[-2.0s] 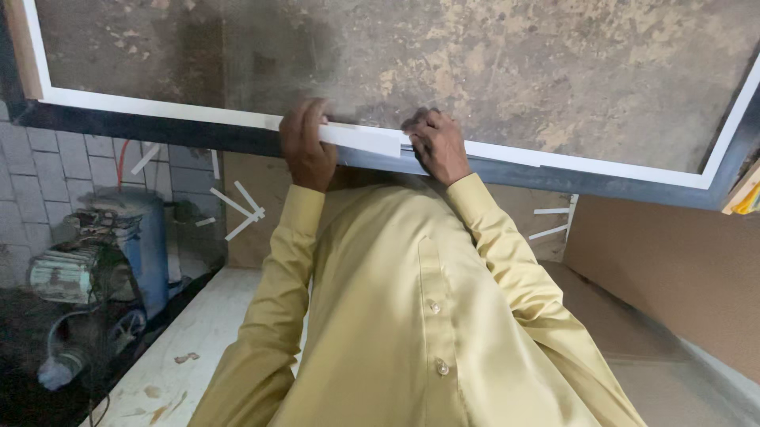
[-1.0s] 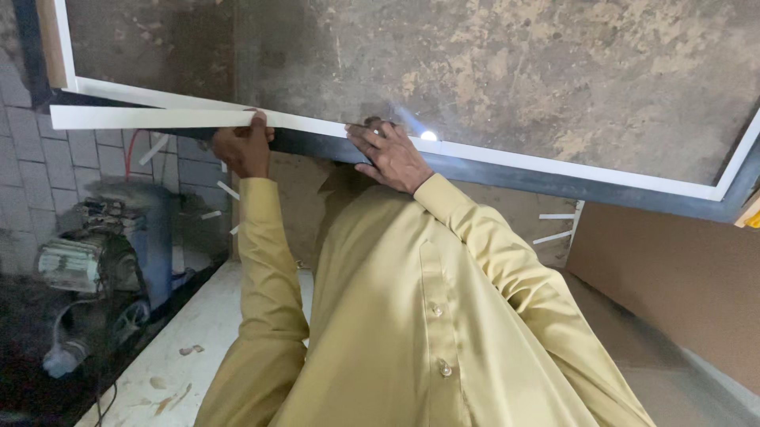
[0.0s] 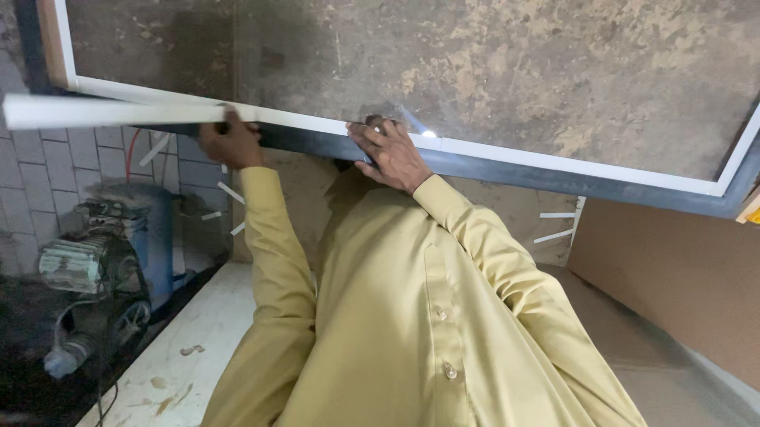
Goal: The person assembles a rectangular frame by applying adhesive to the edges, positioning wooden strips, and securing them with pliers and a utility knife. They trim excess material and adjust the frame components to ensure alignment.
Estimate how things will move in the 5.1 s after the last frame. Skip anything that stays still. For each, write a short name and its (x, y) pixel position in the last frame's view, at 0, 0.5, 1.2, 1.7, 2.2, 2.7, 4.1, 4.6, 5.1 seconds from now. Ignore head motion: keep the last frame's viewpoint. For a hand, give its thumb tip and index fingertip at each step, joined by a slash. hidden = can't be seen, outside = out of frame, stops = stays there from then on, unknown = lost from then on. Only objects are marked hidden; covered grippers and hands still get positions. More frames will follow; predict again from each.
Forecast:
long white strip offcut: (116, 113) (93, 250) (234, 175) stops
short white strip offcut: hidden hidden hidden (458, 151) (454, 169) (457, 165) (457, 165) (457, 165) (460, 174)
medium white strip offcut: hidden hidden hidden hidden (501, 156) (506, 159) (522, 159) (513, 159) (514, 170)
left hand: (216, 109)/(216, 110) (146, 199)/(129, 204) (414, 151)/(418, 130) (407, 156)/(408, 139) (428, 147)/(433, 130) (423, 158)/(426, 137) (427, 158)/(427, 137) (429, 151)/(428, 135) (432, 151)/(429, 135)
right hand: (362, 166)/(353, 132) (367, 170)/(355, 137) (450, 150)/(454, 137) (465, 150)/(466, 145) (464, 171)/(472, 161) (459, 152)/(465, 149) (458, 143)/(453, 131) (451, 147)/(451, 137) (458, 146)/(463, 140)

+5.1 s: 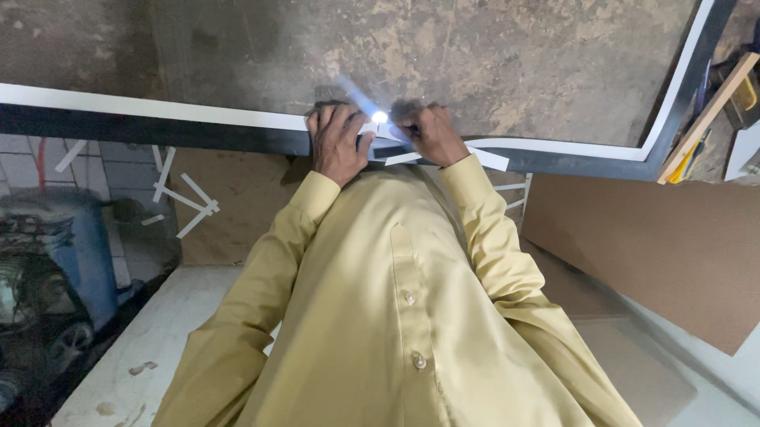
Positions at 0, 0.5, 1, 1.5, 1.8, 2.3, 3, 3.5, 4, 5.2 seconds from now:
medium white strip offcut: (457, 149) (461, 129) (439, 126) (223, 196) (79, 243) (216, 193) stops
left hand: (373, 136)/(368, 119) (371, 137)/(367, 116) (364, 135)/(367, 122) outside (280, 140)/(263, 122) (349, 155)/(343, 123) (351, 161)/(349, 134) (352, 161)/(347, 129) (345, 124)/(331, 81) (336, 83)/(324, 56)
right hand: (402, 128)/(405, 122) (418, 123)/(418, 113) (380, 139)/(378, 124) (388, 143)/(388, 125) (398, 131)/(394, 119) (384, 157)/(392, 125) (383, 163)/(388, 135) (382, 161)/(389, 132) (398, 121)/(409, 100) (355, 111)/(399, 33)

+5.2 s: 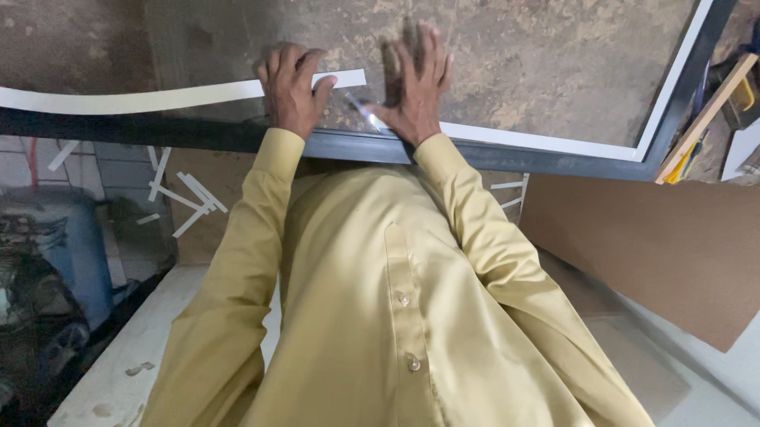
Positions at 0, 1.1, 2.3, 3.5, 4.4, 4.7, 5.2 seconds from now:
long white border strip: (166, 100) (216, 110) stops
piece of clear tape: hidden hidden hidden hidden (752, 20) (726, 31) (724, 22)
left hand: (335, 82)/(323, 54) (343, 143)/(340, 119) (329, 148)/(330, 123) outside (754, 9)/outside (738, 23)/outside (722, 39)/outside
right hand: (354, 110)/(399, 31) (391, 169)/(401, 133) (414, 171)/(427, 144) (733, 32)/outside (718, 37)/(757, 27) (720, 35)/outside (726, 37)/(752, 21)

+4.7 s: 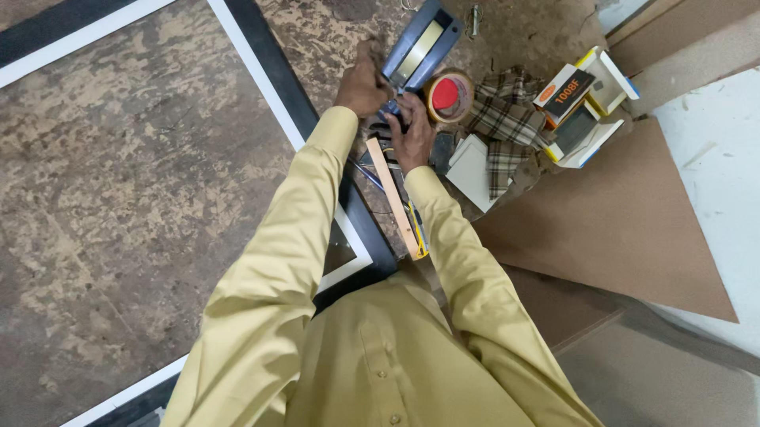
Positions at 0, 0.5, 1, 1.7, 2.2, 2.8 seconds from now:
piece of clear tape: (393, 93) (376, 95) (385, 93) (308, 203) (255, 279) (173, 359)
left hand: (396, 82)/(378, 29) (389, 104)/(375, 58) (375, 67)/(372, 25) (341, 65)/(337, 39) (226, 291)/(174, 299) (181, 357)/(139, 409)
right hand: (383, 104)/(404, 77) (386, 106)/(387, 86) (390, 96)/(390, 80) (390, 95)/(387, 79) (266, 223)/(255, 205) (186, 327)/(138, 359)

